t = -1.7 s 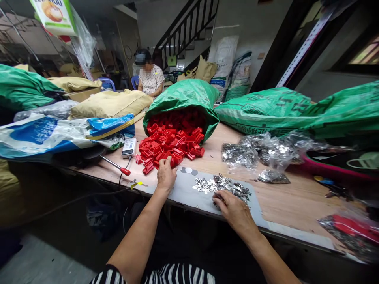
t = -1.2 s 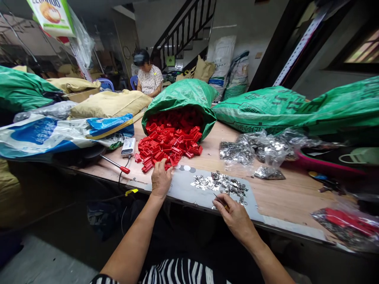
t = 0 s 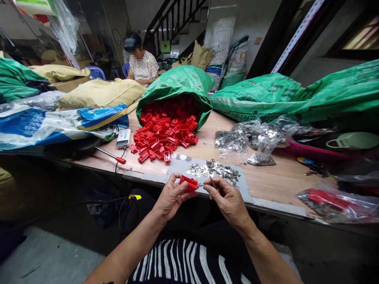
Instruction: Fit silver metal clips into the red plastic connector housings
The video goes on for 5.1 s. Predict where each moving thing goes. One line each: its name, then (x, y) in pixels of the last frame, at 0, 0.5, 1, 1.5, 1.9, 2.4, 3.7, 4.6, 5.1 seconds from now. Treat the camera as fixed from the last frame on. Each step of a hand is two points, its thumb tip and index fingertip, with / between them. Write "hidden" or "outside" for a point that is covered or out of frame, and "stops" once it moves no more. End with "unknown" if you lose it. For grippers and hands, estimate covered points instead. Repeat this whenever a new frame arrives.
red plastic connector housing: (189, 184) (189, 190) (190, 191) (190, 193) (193, 195) (192, 194) (190, 196) (194, 202) (195, 208)
small yellow-handled screwdriver: (214, 185) (205, 189) (207, 189) (205, 194) (207, 195) (208, 192) (207, 195) (208, 195) (208, 203)
silver metal clip: (200, 185) (197, 188) (199, 188) (196, 191) hidden hidden hidden hidden hidden
left hand: (188, 181)/(183, 178) (194, 195)/(192, 181) (193, 197)/(191, 183) (195, 198)/(194, 185) (198, 201)/(199, 189) (195, 200)/(195, 185) (192, 201)/(192, 187) (198, 206)/(199, 192) (198, 213)/(200, 201)
right hand: (205, 185)/(204, 185) (201, 189)/(198, 189) (202, 188)/(198, 187) (199, 196)/(194, 194) (201, 198)/(199, 199) (202, 195)/(203, 196) (202, 194)/(198, 194) (199, 197)/(205, 197) (202, 208)/(203, 203)

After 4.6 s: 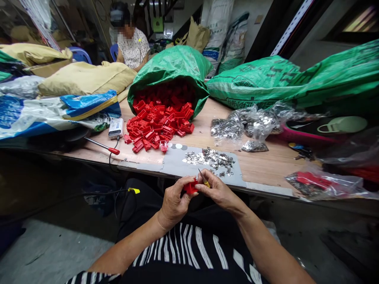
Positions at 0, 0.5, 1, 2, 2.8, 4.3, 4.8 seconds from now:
red plastic connector housing: (191, 189) (192, 193) (185, 181) (174, 175) (180, 173) stops
small yellow-handled screwdriver: (204, 181) (204, 188) (202, 182) (202, 159) (201, 171) (199, 177) (195, 180)
left hand: (194, 191)/(196, 179) (194, 198)/(197, 187) (187, 185)/(185, 177) (177, 176)/(174, 166) (182, 175)/(179, 162) (184, 176)/(183, 164) (183, 175)/(182, 164)
right hand: (195, 184)/(201, 183) (198, 193)/(199, 188) (197, 184)/(194, 180) (200, 162)/(199, 163) (189, 172)/(190, 170) (188, 180)/(192, 177) (189, 181)/(185, 181)

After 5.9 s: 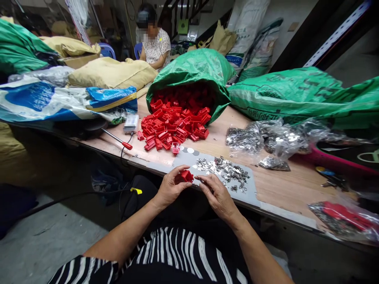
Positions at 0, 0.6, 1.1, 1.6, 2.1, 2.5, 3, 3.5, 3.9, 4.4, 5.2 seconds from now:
red plastic connector housing: (186, 176) (185, 174) (185, 174) (185, 174) (189, 181) (194, 187) (187, 196) hidden hidden hidden hidden
red plastic connector housing: (175, 148) (175, 148) (175, 148) (175, 148) (175, 148) (175, 148) (175, 148) (175, 148) (179, 157) (186, 191) (186, 187)
small yellow-handled screwdriver: (200, 182) (196, 182) (196, 181) (195, 179) (203, 187) (206, 190) (203, 188) (179, 162) (182, 169) (215, 179) (212, 170)
left hand: (192, 184)/(190, 168) (187, 180)/(190, 171) (188, 180)/(191, 170) (189, 180)/(190, 171) (192, 176)/(188, 175) (190, 177)/(195, 180) (188, 188)/(186, 191) (185, 190)/(184, 188) (175, 180)/(183, 183) (183, 188)/(184, 183) (186, 188)/(185, 175)
right hand: (201, 183)/(195, 177) (197, 182)/(192, 179) (197, 182)/(192, 180) (194, 180)/(190, 178) (207, 189)/(201, 176) (204, 193)/(196, 181) (201, 183)/(194, 178) (178, 165)/(172, 158) (181, 171)/(174, 164) (208, 181)/(204, 181) (210, 173)/(211, 174)

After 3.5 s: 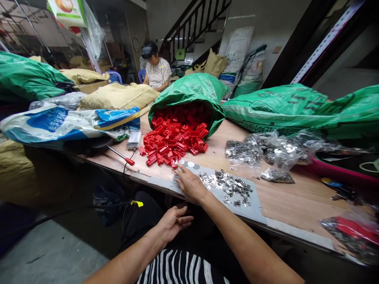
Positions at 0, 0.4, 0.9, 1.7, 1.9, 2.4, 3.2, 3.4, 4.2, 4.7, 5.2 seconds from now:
red plastic connector housing: (175, 163) (179, 172) (186, 207) (186, 203) (185, 202) (186, 201) (194, 201) (190, 197) (188, 198) (189, 200) (194, 197)
small yellow-handled screwdriver: (179, 177) (182, 184) (215, 194) (213, 185) (213, 185) (213, 185) (208, 199) (210, 200) (233, 190) (231, 185) (219, 194)
left hand: (187, 207)/(186, 205) (175, 196)/(184, 199) (183, 205)/(185, 199) (186, 204)/(185, 191) (185, 204)/(184, 190) (185, 202)/(184, 187) (195, 205)/(195, 189) (191, 200)/(190, 185) (187, 198)/(184, 187) (192, 201)/(185, 190) (199, 202)/(194, 190)
right hand: (178, 179)/(173, 173) (181, 186)/(174, 179) (208, 196)/(204, 197) (211, 187)/(212, 189) (210, 187)/(212, 188) (213, 186)/(211, 187) (198, 204)/(202, 200) (200, 203)/(204, 200) (228, 192)/(227, 191) (225, 187)/(224, 184) (207, 193)/(209, 193)

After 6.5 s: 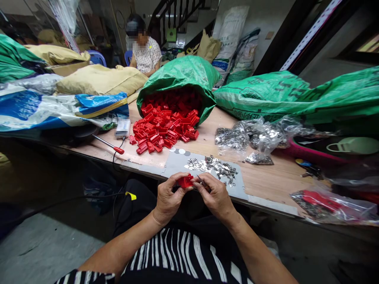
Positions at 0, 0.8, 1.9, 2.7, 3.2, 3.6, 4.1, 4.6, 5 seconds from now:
red plastic connector housing: (185, 181) (189, 193) (173, 186) (182, 185) (187, 188) (189, 187) (180, 175) stops
small yellow-handled screwdriver: (203, 183) (202, 186) (192, 185) (197, 188) (199, 193) (206, 187) (195, 181) (192, 181) (190, 181)
left hand: (190, 187)/(188, 174) (193, 199)/(195, 186) (175, 186)/(170, 177) (183, 185)/(181, 171) (188, 186)/(189, 174) (193, 193)/(191, 174) (186, 180)/(186, 169) stops
right hand: (196, 181)/(192, 183) (195, 192)/(200, 190) (195, 187)/(190, 184) (194, 187)/(190, 186) (193, 195)/(190, 193) (194, 191)/(198, 187) (193, 180)/(188, 177) (192, 180)/(188, 179) (191, 181)/(187, 181)

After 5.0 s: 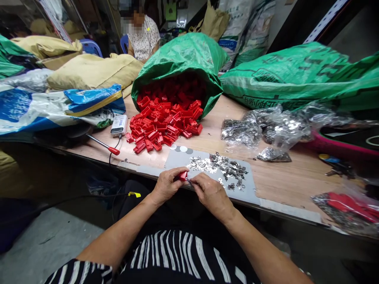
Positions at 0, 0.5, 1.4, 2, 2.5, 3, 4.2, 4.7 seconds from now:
red plastic connector housing: (182, 176) (180, 180) (186, 191) (176, 202) hidden hidden hidden hidden
small yellow-handled screwdriver: (192, 183) (196, 180) (200, 194) (204, 188) (200, 184) (167, 163) (237, 195) (235, 187)
left hand: (188, 182)/(190, 169) (188, 186)/(187, 176) (181, 181)/(188, 187) (177, 195)/(174, 198) (170, 197)/(172, 191) (173, 197)/(174, 191) (187, 209)/(183, 198) (188, 211)/(182, 200)
right hand: (194, 183)/(189, 183) (198, 183)/(192, 180) (197, 195)/(188, 187) (200, 183)/(192, 179) (196, 180)/(190, 174) (167, 162)/(161, 153) (232, 195)/(228, 191) (232, 186)/(228, 184)

